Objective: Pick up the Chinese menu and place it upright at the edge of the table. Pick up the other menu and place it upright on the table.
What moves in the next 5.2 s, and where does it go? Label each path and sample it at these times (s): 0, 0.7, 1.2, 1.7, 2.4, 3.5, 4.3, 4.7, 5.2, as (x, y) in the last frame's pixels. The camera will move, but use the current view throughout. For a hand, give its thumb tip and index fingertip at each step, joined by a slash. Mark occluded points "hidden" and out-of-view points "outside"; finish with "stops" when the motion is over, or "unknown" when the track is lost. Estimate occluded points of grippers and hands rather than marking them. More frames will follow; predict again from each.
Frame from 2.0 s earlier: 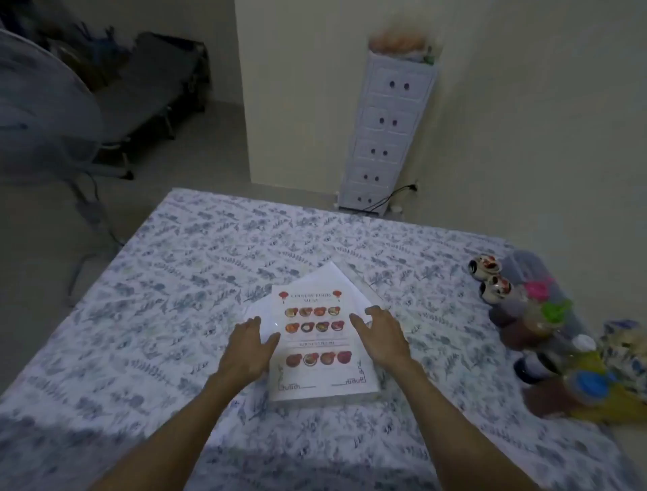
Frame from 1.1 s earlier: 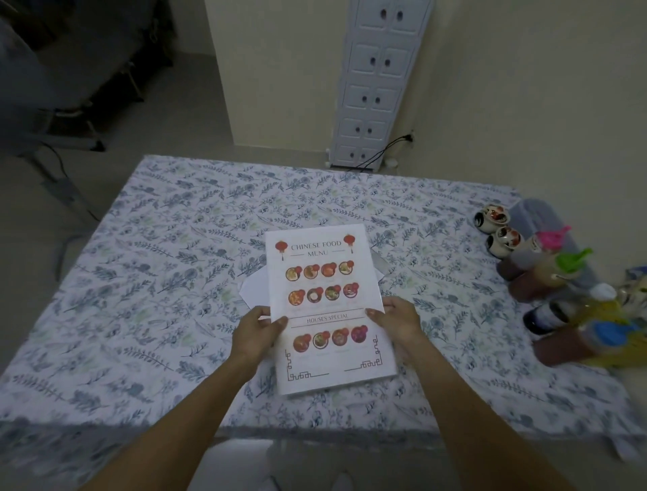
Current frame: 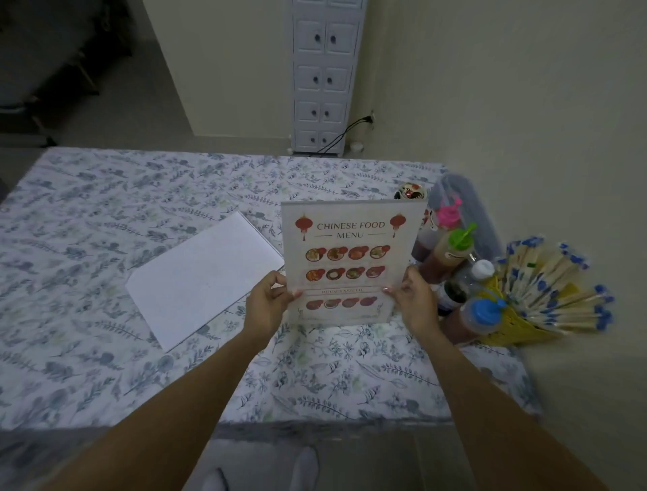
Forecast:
Thai food menu in clear stand: (205, 277) (205, 277) (205, 277) (206, 277) (179, 286) (133, 240) (120, 266) stops
left hand: (299, 289)/(291, 292) (274, 294)/(276, 287) (170, 278)/(177, 268) (163, 254)/(166, 253) (133, 261)/(144, 253) (69, 252)/(62, 251) (59, 275)/(58, 275) (59, 283)/(56, 281) (175, 303)/(185, 293)
right hand: (384, 289)/(392, 280) (369, 308)/(377, 309) (227, 306)/(243, 290) (204, 301)/(239, 297) (226, 310)/(233, 283) (189, 245)/(198, 261) (180, 271)/(186, 287) (184, 271)/(187, 279) (261, 293)/(268, 298)

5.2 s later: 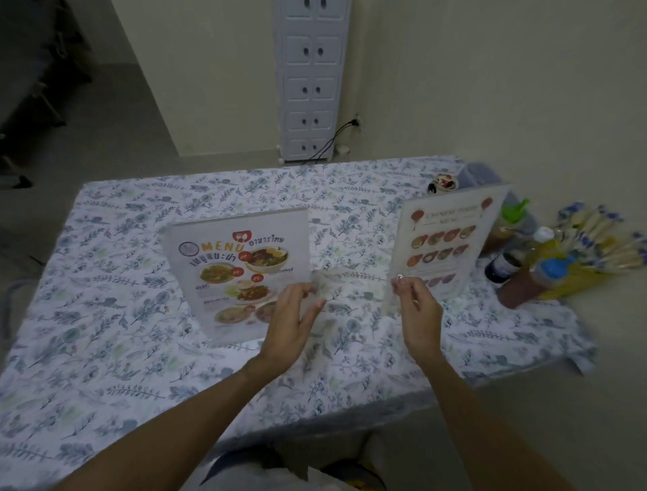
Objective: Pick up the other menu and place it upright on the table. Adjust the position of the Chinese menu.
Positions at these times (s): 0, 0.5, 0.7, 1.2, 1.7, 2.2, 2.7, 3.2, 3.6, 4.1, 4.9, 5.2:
Chinese food menu in clear stand: (441, 250) (439, 249) (436, 249) (428, 235) (430, 130) (447, 100) (441, 123) stops
left hand: (321, 300)/(318, 293) (408, 265)/(392, 255) (404, 266)/(401, 263) (389, 247)/(391, 250) (395, 132)/(397, 130) (418, 108)/(419, 106) (417, 132)/(418, 131) (417, 137)/(414, 139) (418, 136)/(415, 138) (422, 141)/(403, 137) (467, 163)/(427, 150) (465, 225)/(417, 198)
right hand: (404, 277)/(392, 284) (487, 248)/(484, 246) (470, 248)/(468, 244) (463, 239)/(462, 232) (468, 134)/(463, 137) (475, 104)/(470, 105) (465, 127)/(461, 128) (463, 133)/(460, 132) (463, 132)/(461, 137) (463, 140)/(471, 140) (502, 168)/(518, 146) (515, 231)/(536, 192)

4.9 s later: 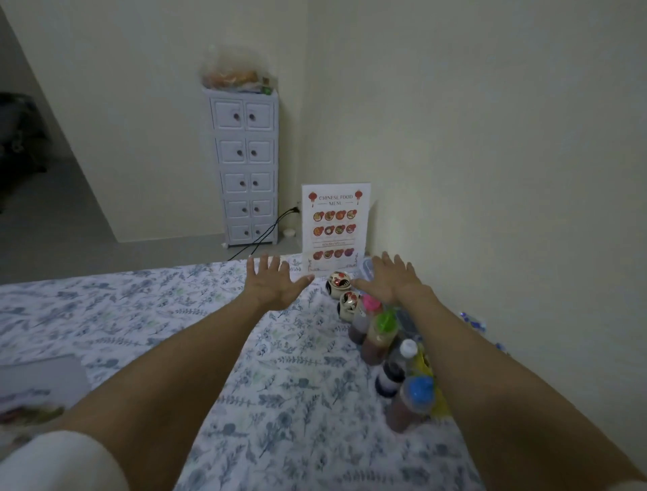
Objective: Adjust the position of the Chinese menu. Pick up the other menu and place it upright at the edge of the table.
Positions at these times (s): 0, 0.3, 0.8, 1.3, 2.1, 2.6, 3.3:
Thai food menu in clear stand: (30, 430) (30, 430) (30, 430) (30, 430) (24, 442) outside outside
left hand: (310, 278)/(283, 261) (266, 367)/(238, 326) outside/(56, 465) outside outside outside outside
right hand: (350, 282)/(373, 256) (322, 372)/(357, 318) outside/(237, 419) (42, 472)/(97, 430) (86, 437)/(92, 426) outside/(16, 372) outside

